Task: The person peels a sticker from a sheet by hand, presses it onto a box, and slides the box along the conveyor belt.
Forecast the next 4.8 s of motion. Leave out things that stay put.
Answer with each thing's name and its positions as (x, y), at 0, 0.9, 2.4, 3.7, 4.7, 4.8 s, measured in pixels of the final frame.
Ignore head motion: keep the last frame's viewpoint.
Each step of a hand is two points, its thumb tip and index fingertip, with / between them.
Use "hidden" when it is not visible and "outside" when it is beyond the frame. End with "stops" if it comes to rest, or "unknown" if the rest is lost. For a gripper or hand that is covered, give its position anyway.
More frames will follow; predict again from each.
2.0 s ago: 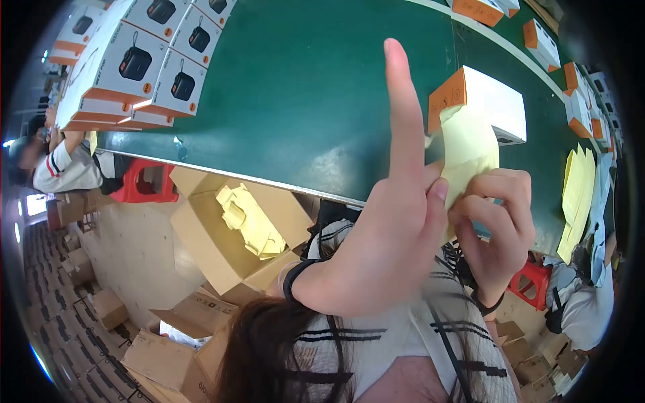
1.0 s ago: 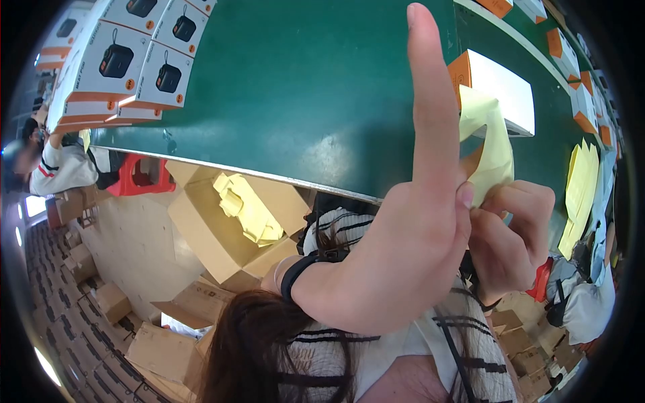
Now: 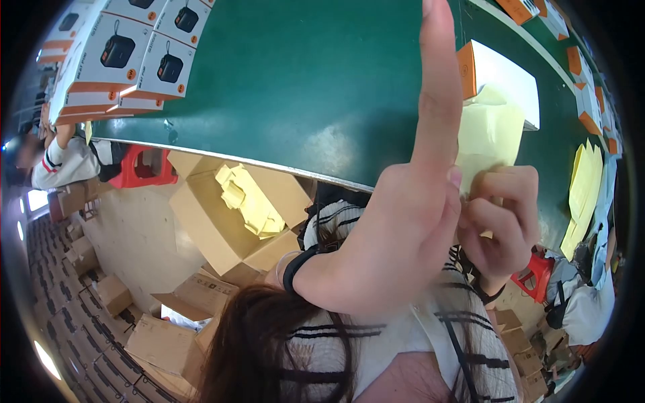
yellow sticker sheet: (490, 139) (527, 172) (553, 286) (558, 254) (551, 262) (552, 253)
left hand: (473, 194)/(438, 39) (471, 178)/(497, 123) (561, 221)/(583, 222) (559, 222)/(563, 222) (551, 201)/(564, 208) (553, 196)/(564, 202)
right hand: (454, 214)/(464, 202) (495, 207)/(549, 156) (574, 242)/(599, 233) (558, 235)/(580, 239) (548, 226)/(584, 209) (547, 214)/(583, 207)

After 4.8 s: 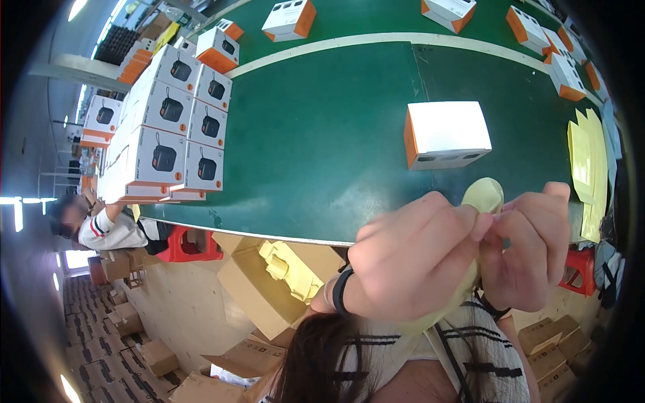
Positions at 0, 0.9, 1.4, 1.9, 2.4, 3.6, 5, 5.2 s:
yellow sticker sheet: (474, 257) (468, 202) (399, 257) (401, 250) (402, 251) (350, 182) (328, 176) (396, 190)
white and orange product box: (447, 134) (447, 134) (445, 131) (442, 129) (439, 128) (468, 54) (505, 18) (505, 18)
white and orange product box: hidden hidden hidden hidden hidden outside (417, 83) (420, 89)
left hand: (464, 213)/(467, 215) (455, 204)/(456, 206) (420, 216)/(418, 207) (424, 208)/(415, 201) (422, 202)/(412, 199) (298, 133)/(305, 142) (259, 130)/(247, 155) (336, 137)/(331, 128)
right hand: (472, 227)/(490, 210) (465, 219)/(484, 205) (478, 170)/(484, 154) (470, 160)/(473, 141) (477, 172)/(474, 162) (470, 7)/(461, 20) (463, 109)/(445, 96) (476, 169)/(459, 134)

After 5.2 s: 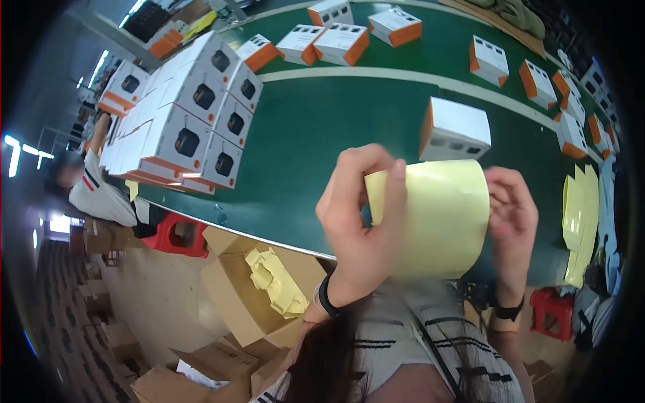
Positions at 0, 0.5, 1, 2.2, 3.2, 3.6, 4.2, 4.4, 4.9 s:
yellow sticker sheet: (435, 218) (462, 264) (454, 249) (478, 221) (429, 214) (377, 184) (376, 187) (376, 184) (400, 231)
white and orange product box: (456, 131) (456, 131) (456, 131) (456, 131) (457, 127) (459, 137) (464, 143) (462, 144) (450, 128)
left hand: (391, 164)/(393, 155) (463, 243)/(472, 215) (451, 258)/(468, 231) (471, 247)/(474, 235) (438, 181)/(434, 176) (432, 179)/(437, 172) (430, 181)/(438, 170) (433, 181)/(427, 181) (444, 180)/(433, 178)
right hand: (495, 210)/(483, 180) (481, 238)/(499, 211) (480, 237)/(492, 226) (483, 252)/(486, 232) (508, 147)/(510, 142) (483, 141)/(480, 134) (466, 156)/(473, 152) (467, 154)/(476, 132) (463, 127)/(451, 94)

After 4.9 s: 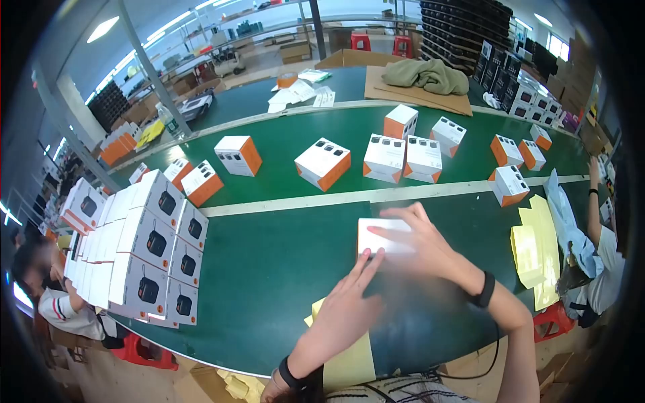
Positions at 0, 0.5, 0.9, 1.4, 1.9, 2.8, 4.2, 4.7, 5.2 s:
yellow sticker sheet: (349, 358) (327, 338) (347, 305) (373, 369) (376, 379) (388, 371) (365, 361) (343, 362) (344, 362)
white and orange product box: (386, 240) (483, 163) hidden hidden hidden hidden hidden hidden hidden
white and orange product box: (400, 122) (400, 122) (413, 124) (382, 317) (392, 302) (392, 302) (380, 325) (375, 330) (375, 331)
left hand: (381, 307)/(370, 308) (298, 301)/(300, 305) (313, 310)/(303, 283) (353, 353)/(357, 330) (365, 350)/(339, 320) (385, 341)/(359, 303) (352, 359)/(392, 330) (350, 375)/(370, 353) (356, 375)/(370, 353)
right hand: (393, 252)/(377, 229) (449, 123)/(439, 105) (416, 116)/(420, 93) (424, 318)/(411, 298) (390, 355)/(389, 348) (403, 352)/(405, 341) (409, 371)/(439, 325) (406, 360)/(404, 350) (404, 353)/(397, 343)

